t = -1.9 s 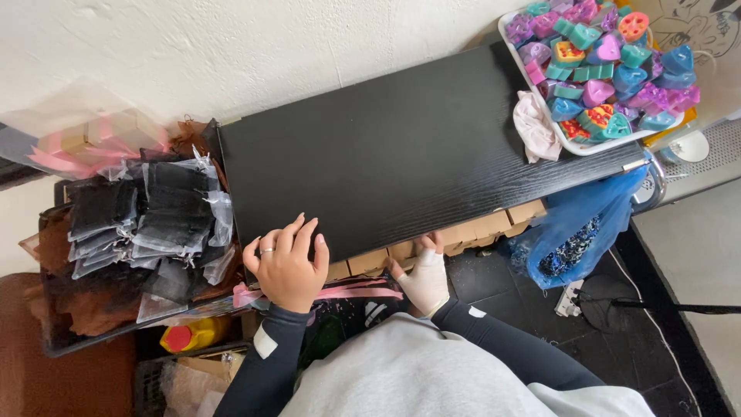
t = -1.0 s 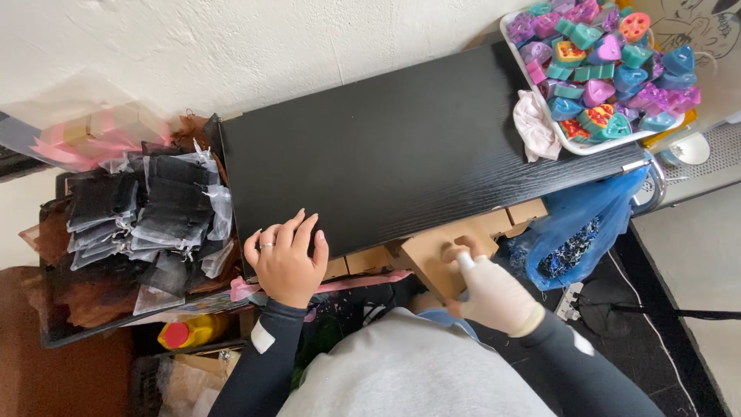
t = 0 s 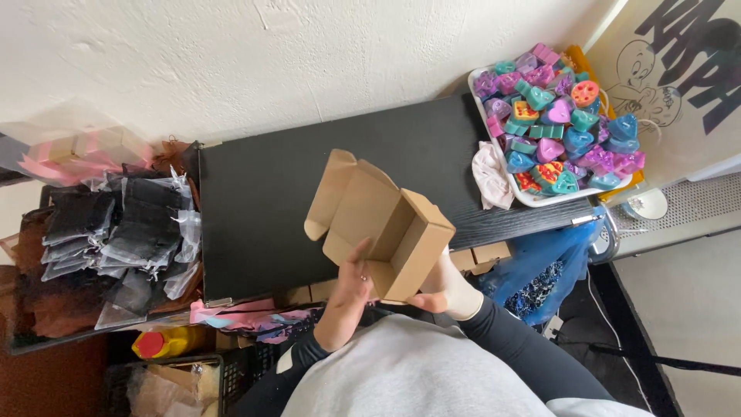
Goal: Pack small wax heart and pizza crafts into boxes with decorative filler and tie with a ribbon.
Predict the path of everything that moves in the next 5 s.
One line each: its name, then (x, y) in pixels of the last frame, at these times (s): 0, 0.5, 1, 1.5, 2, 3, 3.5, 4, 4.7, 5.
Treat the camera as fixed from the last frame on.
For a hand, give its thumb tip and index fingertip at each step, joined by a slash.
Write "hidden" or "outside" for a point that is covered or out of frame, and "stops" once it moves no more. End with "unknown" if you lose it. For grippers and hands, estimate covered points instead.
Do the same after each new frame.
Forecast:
small brown cardboard box: (388, 237) (391, 201) (421, 189) stops
clump of blue and white shredded paper filler: hidden hidden hidden hidden hidden (553, 270) (535, 280) (574, 275) (566, 280) (564, 276)
blue plastic bag of shredded paper: (536, 278) (536, 278) (536, 278) (552, 271) (556, 267) (556, 272) (557, 266) (552, 274) stops
left hand: (366, 281)/(372, 240) (365, 219)/(366, 188) (352, 259)/(356, 258) (504, 311)/(508, 310) (530, 291)/(524, 270) (516, 286)/(522, 261) (520, 291)/(528, 264) (515, 288)/(516, 275) (517, 284)/(515, 274) (517, 281)/(511, 271)
right hand: (416, 302)/(413, 220) (492, 275)/(504, 264) (510, 280)/(517, 285) (524, 270)/(552, 264) (512, 303)/(515, 283) (542, 282)/(561, 277) (531, 287)/(531, 271) (564, 271)/(569, 268) (575, 289)/(567, 267) (591, 295)/(580, 268)

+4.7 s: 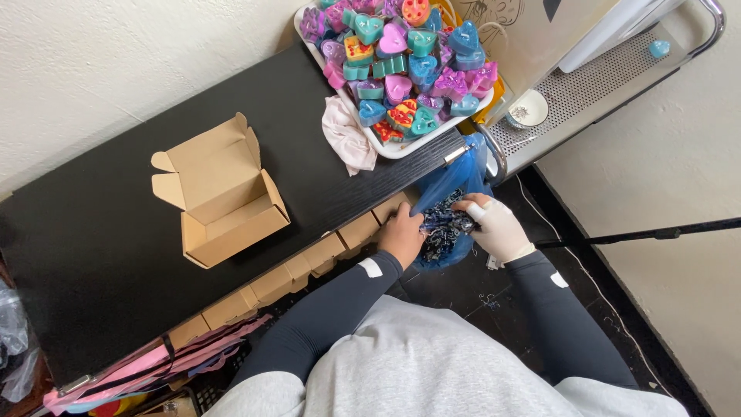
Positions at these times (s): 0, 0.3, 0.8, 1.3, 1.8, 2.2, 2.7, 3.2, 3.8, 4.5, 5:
clump of blue and white shredded paper filler: (461, 217) (461, 212) (480, 205) (495, 223) (441, 209) (446, 215) (479, 209) (362, 249) (298, 277) (271, 262) (251, 249)
blue plastic bag of shredded paper: (449, 211) (448, 210) (449, 205) (448, 207) (452, 199) (452, 196) (447, 207) (421, 199) stops
left hand: (425, 233)/(420, 224) (424, 230)/(416, 223) (423, 231)/(419, 222) (426, 229)/(416, 221) (424, 230)/(424, 214) (423, 229)/(429, 215) (417, 239)/(423, 226) (347, 227)/(378, 226) (277, 254)/(319, 225) (263, 244)/(289, 215) (262, 237)/(290, 218)
right hand: (472, 222)/(457, 204) (490, 222)/(473, 199) (490, 200)/(490, 183) (494, 223)/(478, 217) (438, 212)/(437, 199) (444, 222)/(451, 208) (477, 213)/(470, 193) (359, 259)/(355, 233) (272, 268)/(283, 266) (256, 251)/(219, 234) (272, 301)/(251, 212)

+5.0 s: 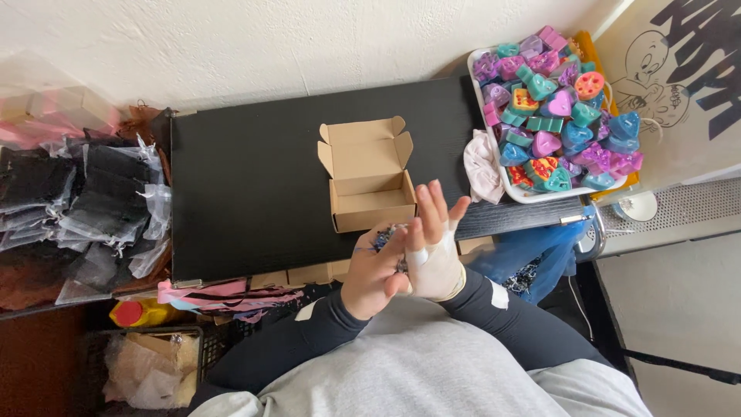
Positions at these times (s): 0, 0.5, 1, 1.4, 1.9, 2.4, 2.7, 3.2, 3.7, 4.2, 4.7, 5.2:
small brown cardboard box: (368, 180) (375, 182) (380, 196) (379, 199) (384, 200) (385, 201) (398, 201) (401, 202) (398, 200) (397, 197) stops
clump of blue and white shredded paper filler: (388, 243) (346, 228) (391, 238) (380, 225) (389, 231) (390, 231) (397, 232) (398, 230) (396, 228) (415, 222) stops
left hand: (401, 236)/(420, 229) (312, 208)/(354, 220) (411, 261)/(421, 206) (387, 272)/(370, 245) (380, 274)/(361, 248) (389, 280)/(370, 251) (380, 282)/(379, 239) (399, 279)/(381, 251) (395, 264)/(377, 249) (423, 255)/(406, 237) (416, 248)/(401, 239) (415, 239)/(417, 219)
right hand: (391, 296)/(416, 215) (400, 235)/(410, 228) (411, 272)/(417, 239) (394, 276)/(386, 229) (411, 283)/(417, 234) (407, 290)/(403, 246) (414, 281)/(412, 232) (419, 279)/(427, 253) (418, 269)/(426, 243) (424, 240)/(434, 216) (440, 224)/(447, 211) (468, 201)/(466, 202)

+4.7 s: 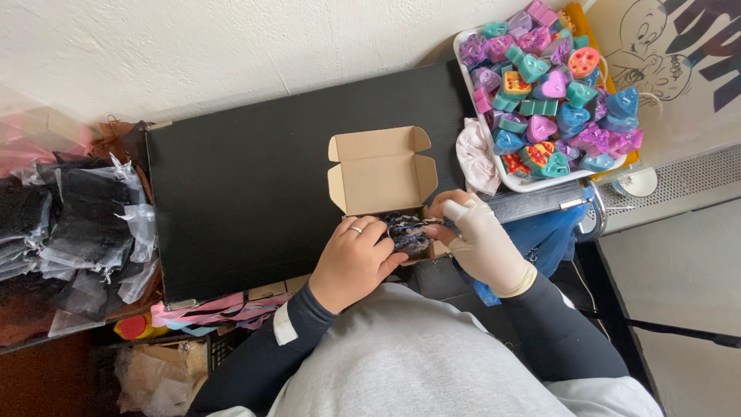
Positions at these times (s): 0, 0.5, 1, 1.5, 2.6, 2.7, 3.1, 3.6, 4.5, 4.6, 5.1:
small brown cardboard box: (384, 204) (382, 204) (371, 201) (376, 205) (367, 201) (368, 200) (369, 202) (368, 201) (368, 197) (367, 195) (374, 202)
tuft of blue and white shredded paper strands: hidden (438, 217) (461, 208) (496, 178) (504, 176) (521, 166) (554, 189) (562, 255) hidden hidden hidden
left hand: (404, 258)/(389, 248) (403, 249)/(403, 227) (400, 246)/(392, 247) (395, 248)/(386, 250) (386, 238)/(394, 222) (386, 241)/(399, 234) (386, 237)/(390, 222) (386, 239)/(392, 225) (390, 241)/(393, 226) (389, 240)/(392, 225) (391, 246)/(396, 231)
right hand: (428, 231)/(434, 217) (455, 203)/(453, 204) (502, 171)/(485, 172) (557, 155)/(544, 146) (537, 145)/(511, 143) (573, 132)/(534, 138) (584, 151)/(569, 151) (551, 255)/(579, 252) (514, 253)/(525, 237) (525, 258)/(534, 237) (447, 260)/(453, 235)

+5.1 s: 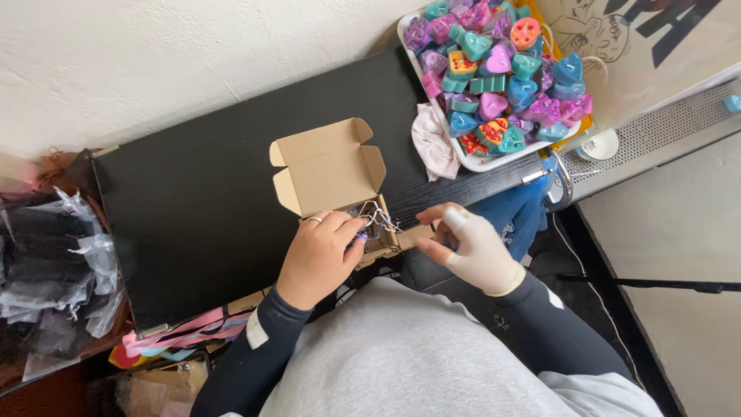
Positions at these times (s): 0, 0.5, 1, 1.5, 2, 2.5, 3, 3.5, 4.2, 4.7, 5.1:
clump of blue and white shredded paper filler: (372, 224) (352, 223) (359, 222) (361, 224) (350, 233) (342, 231) (345, 228) (345, 227) (356, 229) (365, 228) (361, 234)
left hand: (361, 240)/(364, 224) (359, 242)/(350, 219) (366, 249)/(360, 239) (366, 254)/(362, 236) (372, 252)/(344, 213) (354, 257)/(332, 254) (356, 263)/(343, 253) (357, 270)/(341, 253) (365, 271)/(346, 244) (369, 254)/(357, 216) (366, 252)/(349, 227)
right hand: (420, 245)/(423, 220) (362, 232)/(362, 222) (384, 240)/(399, 211) (379, 255)/(390, 244) (376, 246)/(372, 236) (375, 271)/(372, 216) (374, 265)/(381, 225) (373, 289)/(369, 243) (377, 277)/(374, 229) (376, 245)/(390, 200) (368, 261)/(374, 217)

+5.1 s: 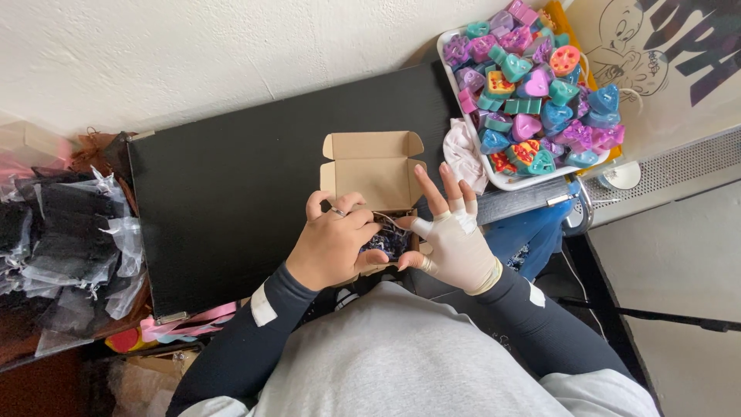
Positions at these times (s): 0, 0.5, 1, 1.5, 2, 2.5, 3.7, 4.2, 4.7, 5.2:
small brown cardboard box: (373, 205) (375, 202) (373, 200) (374, 199) (372, 199) (360, 186) stops
clump of blue and white shredded paper filler: (388, 239) (391, 240) (387, 231) (376, 229) (373, 230) (370, 215) stops
red and yellow wax pizza slice: (523, 152) (523, 152) (523, 152) (523, 152) (523, 152) (523, 152) (524, 148) (458, 212) (393, 269) (387, 280)
pale pink cloth: (462, 153) (462, 153) (462, 153) (462, 153) (462, 153) (465, 140) hidden hidden (438, 249) (379, 261)
left hand: (392, 257)/(375, 231) (400, 261)/(386, 228) (401, 257)/(386, 221) (374, 267)/(358, 255) (376, 272)/(358, 252) (376, 257)/(360, 225) (360, 253)/(335, 228) (365, 245)/(366, 232) (380, 272)/(393, 231) (378, 280)/(371, 209)
right hand: (392, 266)/(400, 223) (395, 266)/(404, 226) (392, 282)/(398, 232) (395, 289)/(393, 253) (389, 284)/(392, 241) (445, 197)/(456, 162) (505, 163)/(538, 138) (453, 236)/(463, 189) (433, 279)/(418, 208) (401, 292)/(372, 254)

